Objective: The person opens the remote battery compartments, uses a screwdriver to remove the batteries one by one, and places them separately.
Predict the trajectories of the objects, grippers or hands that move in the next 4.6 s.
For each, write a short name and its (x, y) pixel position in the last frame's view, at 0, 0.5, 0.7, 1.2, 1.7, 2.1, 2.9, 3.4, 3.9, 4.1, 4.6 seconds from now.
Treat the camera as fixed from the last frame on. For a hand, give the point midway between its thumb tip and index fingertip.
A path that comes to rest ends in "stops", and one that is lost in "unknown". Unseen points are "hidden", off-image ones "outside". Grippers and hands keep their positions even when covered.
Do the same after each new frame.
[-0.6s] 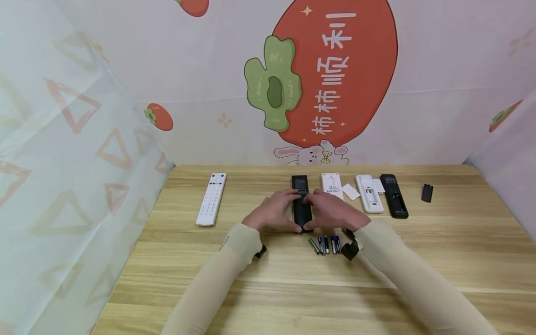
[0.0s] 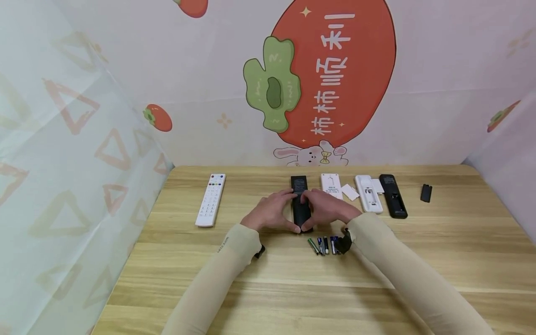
black battery cover: (301, 214) (302, 214) (303, 211) (314, 191) (317, 189) (317, 193) stops
black and yellow screwdriver: (372, 249) (372, 249) (372, 249) (372, 249) (372, 249) (372, 249) (372, 249) (372, 249) (373, 248) (374, 238) (363, 214)
right hand: (298, 216) (298, 213) (297, 207) (308, 185) (313, 181) (312, 182) (324, 199) (345, 233) (352, 237) (349, 227) (340, 196)

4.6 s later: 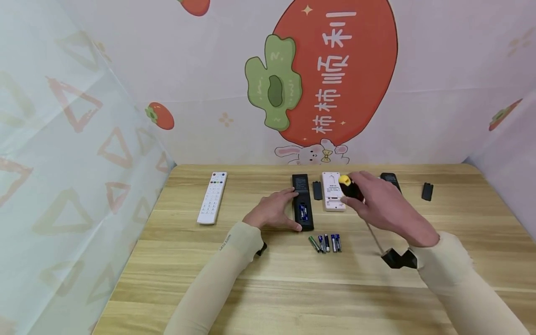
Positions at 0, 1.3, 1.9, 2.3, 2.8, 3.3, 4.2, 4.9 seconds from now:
black and yellow screwdriver: (364, 212) (320, 187) (321, 182) (321, 184) (318, 185) (318, 185) (313, 190) (318, 199)
right hand: (341, 194) (316, 177) (317, 172) (315, 174) (313, 176) (312, 176) (306, 188) (308, 203)

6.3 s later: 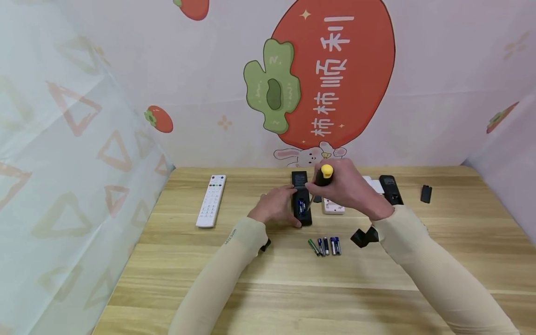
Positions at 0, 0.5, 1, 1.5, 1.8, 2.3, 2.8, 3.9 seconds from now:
black and yellow screwdriver: (317, 188) (312, 191) (310, 209) (314, 223) (314, 226) (317, 224) (321, 203) (315, 236)
right hand: (307, 189) (305, 190) (303, 211) (304, 228) (303, 231) (308, 227) (313, 208) (305, 240)

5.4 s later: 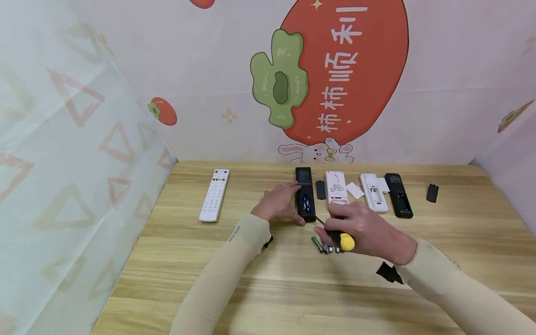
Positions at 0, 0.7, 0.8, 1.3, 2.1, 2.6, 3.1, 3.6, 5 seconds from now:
black and yellow screwdriver: (330, 231) (350, 213) (352, 213) (364, 214) (375, 222) stops
blue and silver battery: (305, 204) (305, 204) (305, 204) (305, 204) (306, 204) (306, 203) (306, 202) hidden (304, 242)
right hand: (322, 236) (334, 211) (335, 211) (338, 212) (350, 216) (348, 218) stops

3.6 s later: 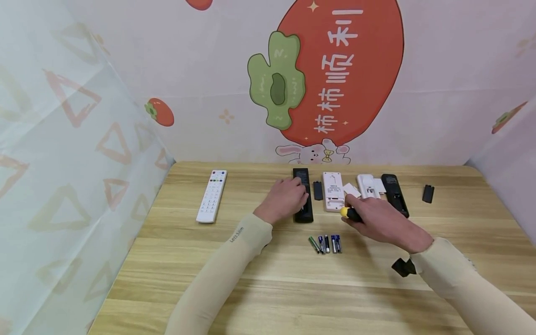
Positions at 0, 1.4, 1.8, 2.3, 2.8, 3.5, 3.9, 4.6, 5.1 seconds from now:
black and yellow screwdriver: (368, 223) (368, 225) (368, 225) (368, 224) (367, 224) (367, 220) (364, 218) (356, 201) (344, 184)
blue and silver battery: hidden (301, 242) (305, 243) (311, 242) stops
left hand: (302, 196) (298, 237) (299, 240) (304, 238) (306, 237) (297, 204) stops
right hand: (343, 219) (342, 219) (341, 220) (341, 219) (341, 219) (341, 217) (338, 215) (332, 201) (332, 183)

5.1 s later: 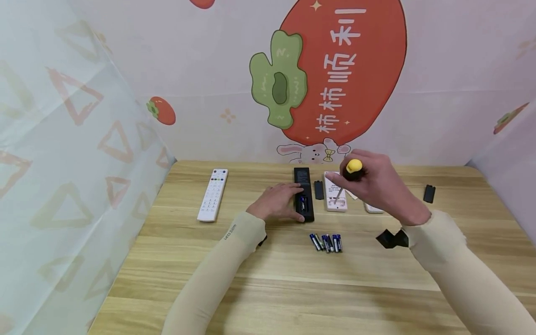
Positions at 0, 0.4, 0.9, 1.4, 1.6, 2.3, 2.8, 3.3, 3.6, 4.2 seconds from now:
black and yellow screwdriver: (346, 183) (335, 178) (327, 174) (324, 176) (323, 177) (322, 179) (316, 171) (315, 163) (314, 161) (308, 155)
right hand: (334, 182) (325, 175) (318, 170) (317, 173) (316, 174) (316, 179) (311, 171) (309, 161) (305, 156) (303, 144)

